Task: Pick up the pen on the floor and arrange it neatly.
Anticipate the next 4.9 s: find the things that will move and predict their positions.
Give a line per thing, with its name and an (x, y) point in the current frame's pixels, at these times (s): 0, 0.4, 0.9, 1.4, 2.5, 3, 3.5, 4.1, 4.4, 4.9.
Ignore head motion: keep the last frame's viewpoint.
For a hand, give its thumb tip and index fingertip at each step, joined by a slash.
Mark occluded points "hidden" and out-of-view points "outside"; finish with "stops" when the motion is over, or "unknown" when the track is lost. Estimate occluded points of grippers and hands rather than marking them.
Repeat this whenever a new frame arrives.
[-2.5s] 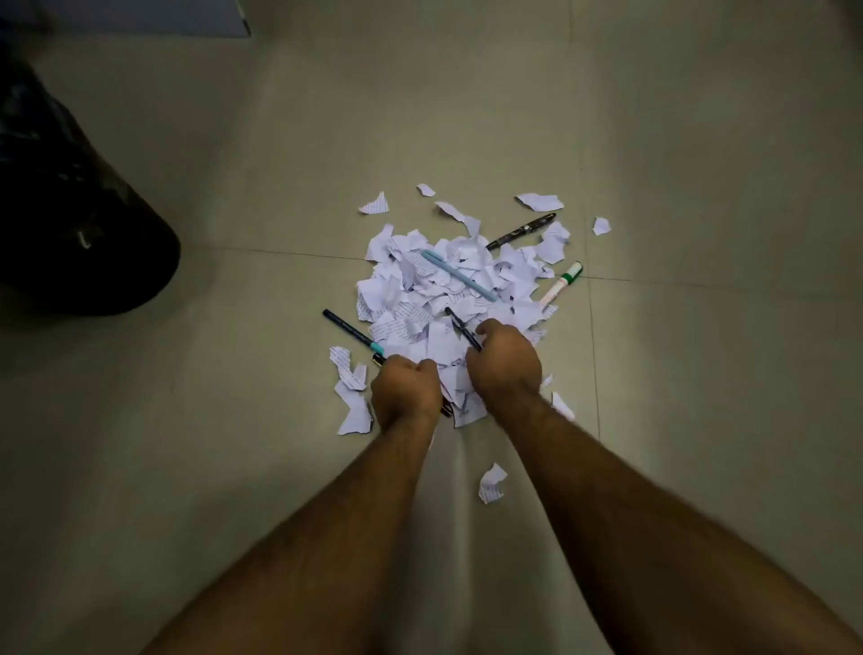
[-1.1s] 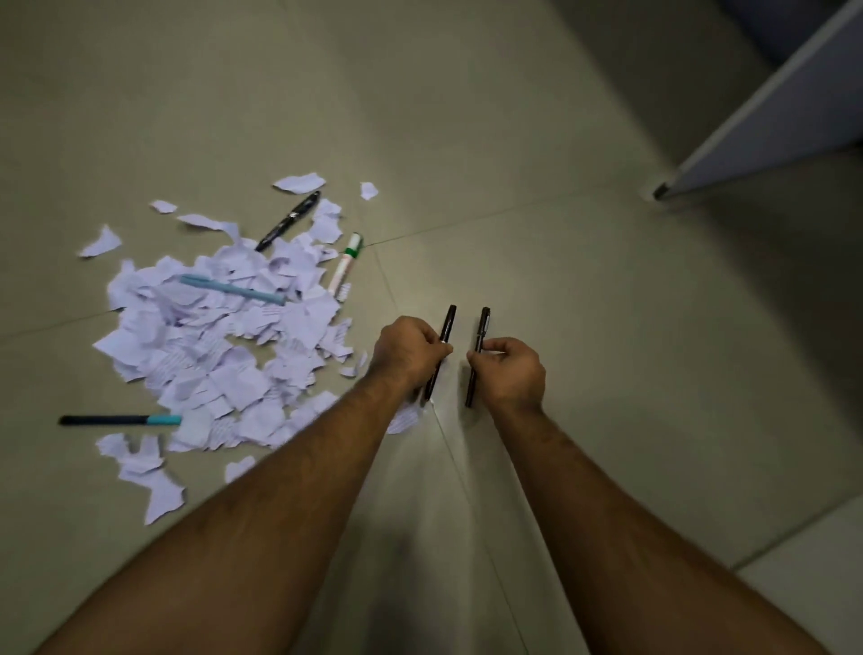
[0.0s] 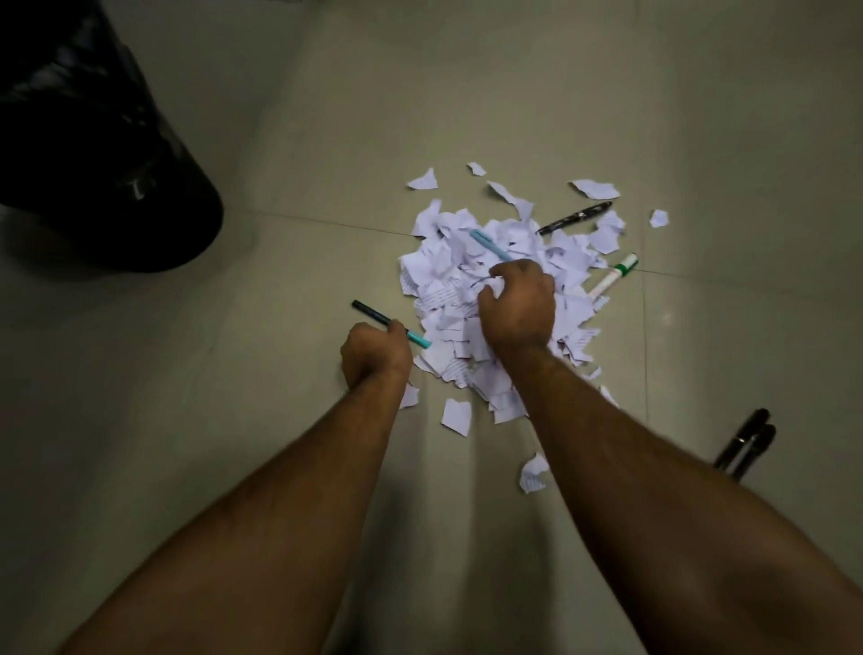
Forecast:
dark blue pen with teal cap: (391, 324) (402, 322) (447, 274) (659, 368) (689, 397) stops
light blue pen: (496, 250) (494, 244) (486, 260) (691, 361) (713, 419) stops
black pen with silver markings: (574, 217) (574, 217) (574, 217) (574, 217) (585, 215) (580, 232) (592, 252) (728, 409) (746, 440) (772, 449)
white marker with green band: (614, 277) (614, 277) (614, 277) (614, 277) (619, 270) (624, 270) (636, 293) (753, 440) (780, 486) (785, 476)
left hand: (392, 319)/(374, 336) (414, 315)/(398, 330) (459, 282)/(447, 302) (667, 374)/(649, 379) (563, 232)/(556, 221) (572, 255)/(549, 246) (592, 262)/(564, 271) (712, 415)/(716, 420) (731, 442)/(741, 465) (785, 468)/(760, 459)
right hand: (491, 287)/(498, 270) (501, 276)/(509, 257) (495, 273)/(502, 259) (674, 379)/(689, 369) (611, 269)/(626, 283) (611, 276)/(614, 287) (625, 307)/(630, 310) (742, 454)/(740, 455) (771, 494)/(766, 492) (788, 486)/(814, 493)

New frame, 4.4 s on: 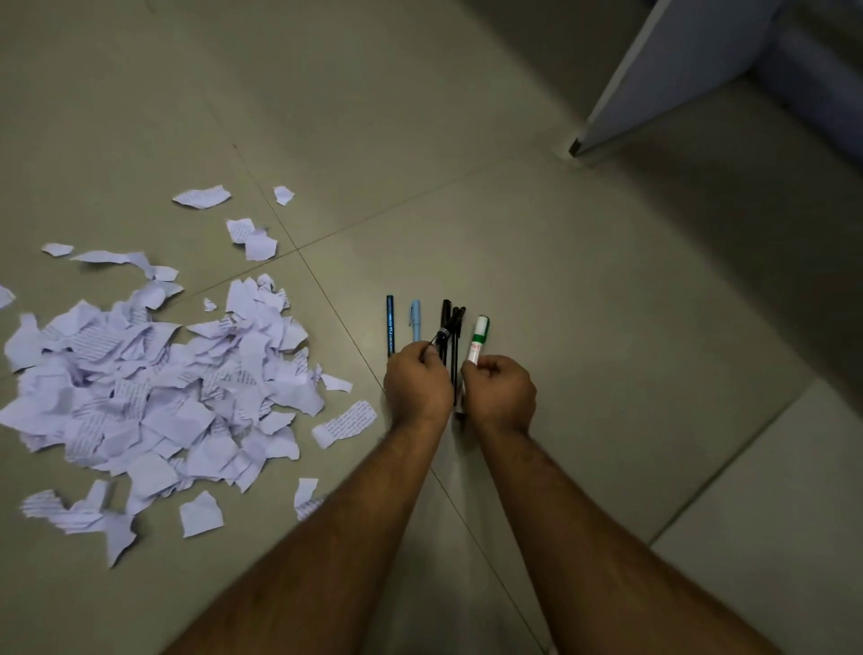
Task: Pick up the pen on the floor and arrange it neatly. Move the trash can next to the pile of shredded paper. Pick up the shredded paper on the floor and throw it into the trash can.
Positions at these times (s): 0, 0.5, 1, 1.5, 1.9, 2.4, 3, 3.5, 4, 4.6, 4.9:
black pen with silver markings: (444, 332) (464, 325) (469, 334) stops
handful of torn paper: hidden hidden hidden hidden hidden hidden hidden hidden (142, 370) (146, 388) (131, 385)
left hand: (423, 348)/(441, 359) (464, 339)/(452, 343) (306, 313)/(296, 309) outside outside outside outside (43, 340)/(13, 319) (142, 377)/(55, 353) (105, 398)/(110, 379) (76, 396)/(98, 377)
right hand: (471, 363)/(471, 362) (479, 348)/(500, 336) (336, 303)/(329, 291) outside outside outside outside (93, 288)/(90, 286) (158, 354)/(185, 315) (167, 372)/(160, 354) (157, 346)/(153, 337)

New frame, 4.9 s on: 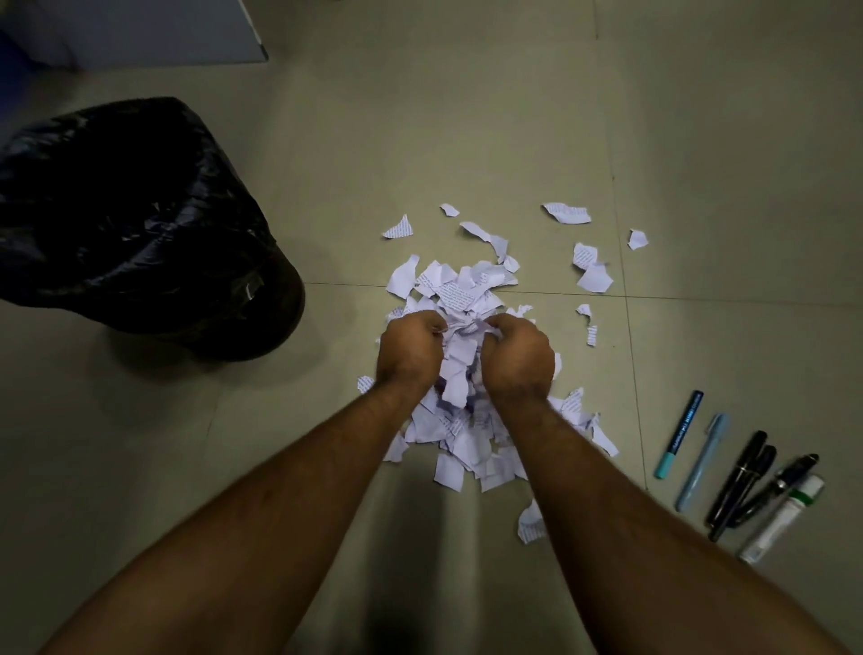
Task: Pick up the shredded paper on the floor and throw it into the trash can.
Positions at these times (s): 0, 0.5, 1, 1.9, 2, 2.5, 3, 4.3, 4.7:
handful of torn paper: (461, 344) (380, 235) (83, 122) hidden hidden hidden hidden hidden hidden
handful of torn paper: hidden hidden hidden hidden hidden (455, 319) (471, 350) (20, 173) (42, 236)
left hand: (428, 332)/(443, 325) (346, 253)/(367, 244) (67, 117)/(77, 121) (72, 138)/(97, 146) (111, 114)/(136, 112) (460, 338)/(441, 307) (445, 357)/(447, 347) (52, 188)/(63, 191) (173, 146)/(186, 147)
right hand: (497, 328)/(493, 317) (402, 213)/(397, 208) (37, 62)/(73, 103) (102, 88)/(75, 73) (166, 82)/(144, 59) (465, 340)/(479, 317) (496, 356)/(488, 343) (74, 180)/(103, 185) (172, 82)/(183, 76)

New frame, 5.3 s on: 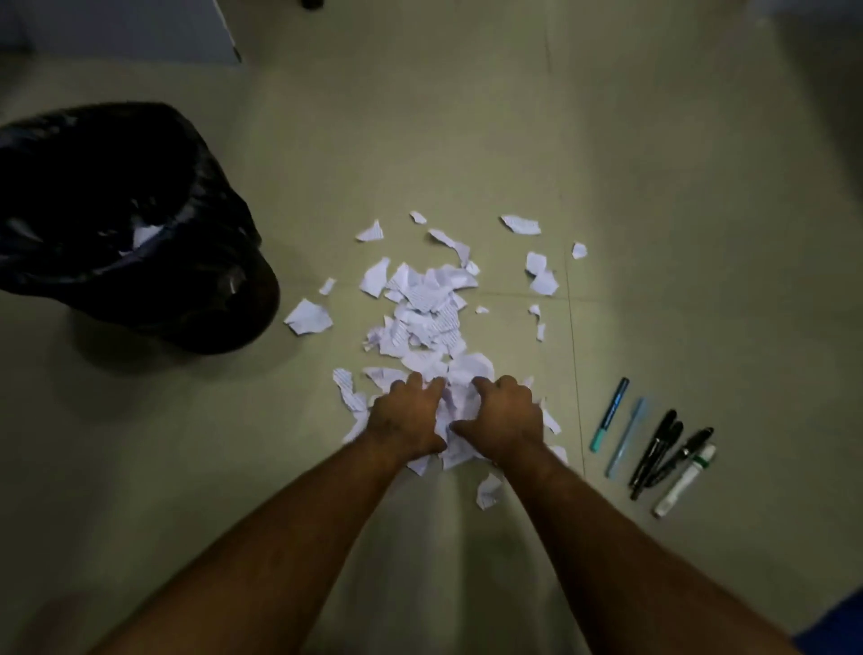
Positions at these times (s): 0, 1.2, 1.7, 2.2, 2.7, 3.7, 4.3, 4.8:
handful of torn paper: (456, 405) (240, 170) (97, 180) (119, 234) hidden hidden hidden hidden
handful of torn paper: hidden hidden hidden hidden (426, 332) (369, 251) (44, 181) (60, 228)
left hand: (445, 441)/(438, 380) (211, 157)/(224, 164) (89, 179)/(85, 182) (276, 170)/(283, 172) (434, 377)/(412, 309) (343, 259)/(339, 267) (42, 169)/(47, 165) (171, 148)/(191, 132)
right hand: (447, 423)/(476, 388) (258, 171)/(254, 179) (95, 184)/(121, 185) (291, 141)/(287, 133) (418, 352)/(437, 325) (376, 267)/(382, 277) (56, 188)/(85, 189) (233, 162)/(211, 140)

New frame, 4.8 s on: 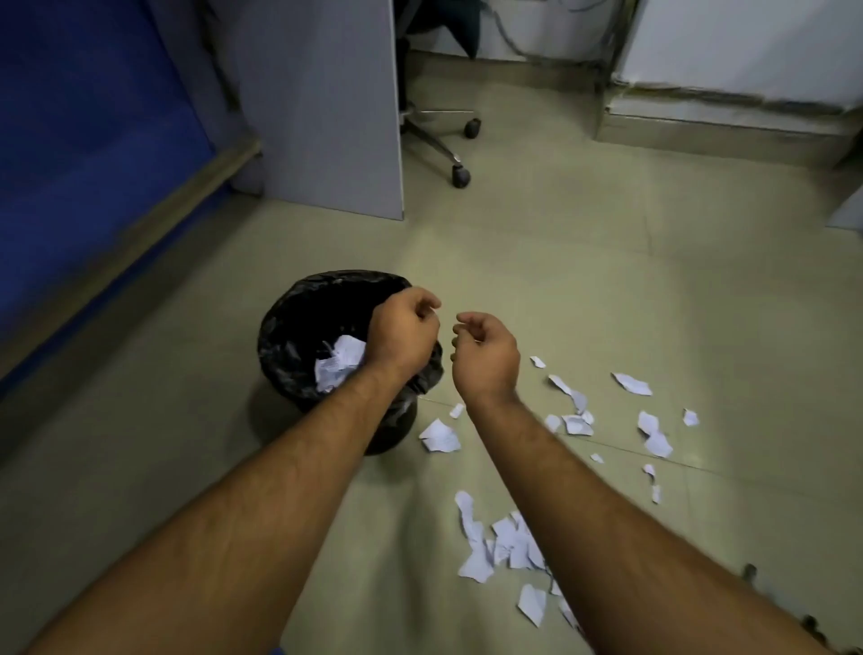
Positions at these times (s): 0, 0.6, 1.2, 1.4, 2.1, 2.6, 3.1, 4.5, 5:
handful of torn paper: hidden (543, 455) (545, 539) (538, 534) (531, 401) (365, 319) (335, 362) hidden hidden
handful of torn paper: hidden hidden hidden hidden hidden hidden hidden (598, 586) (546, 539)
left hand: (426, 320)/(439, 310) (515, 461)/(513, 417) (536, 587)/(536, 503) (527, 543)/(521, 508) (511, 405)/(506, 419) (362, 330)/(353, 332) (438, 339)/(445, 330) (627, 650)/(587, 553) (534, 598)/(504, 504)
right hand: (464, 334)/(453, 318) (539, 479)/(558, 457) (542, 561)/(548, 507) (551, 540)/(546, 524) (526, 391)/(527, 412) (372, 325)/(383, 337) (461, 323)/(455, 316) (634, 611)/(632, 577) (556, 570)/(573, 514)

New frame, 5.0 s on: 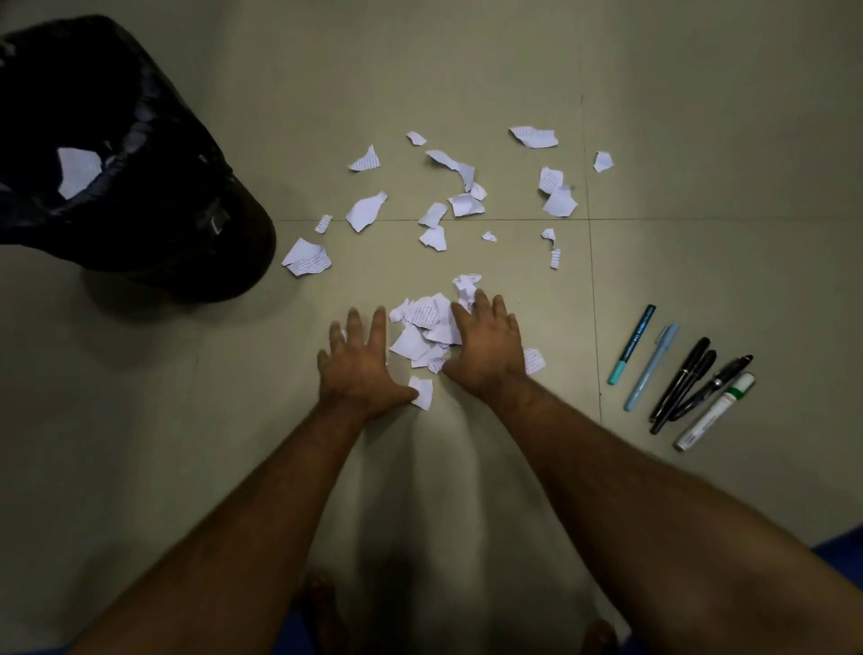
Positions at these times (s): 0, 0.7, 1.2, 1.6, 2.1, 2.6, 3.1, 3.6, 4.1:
handful of torn paper: (429, 332) (422, 337) (423, 347) (416, 352) (331, 159) (102, 103) (97, 139) (92, 173) (92, 173)
left hand: (417, 388)/(376, 309) (426, 403)/(390, 313) (421, 358)/(414, 339) (388, 352)/(393, 350) (247, 130)/(260, 126) (2, 89)/outside outside (32, 71)/(45, 49) (386, 353)/(371, 302)
right hand: (440, 359)/(459, 301) (436, 344)/(444, 287) (427, 364)/(420, 342) (423, 340)/(422, 348) (290, 142)/(293, 148) (5, 90)/(27, 90) outside/(16, 48) (56, 14)/(50, 1) (391, 306)/(413, 287)

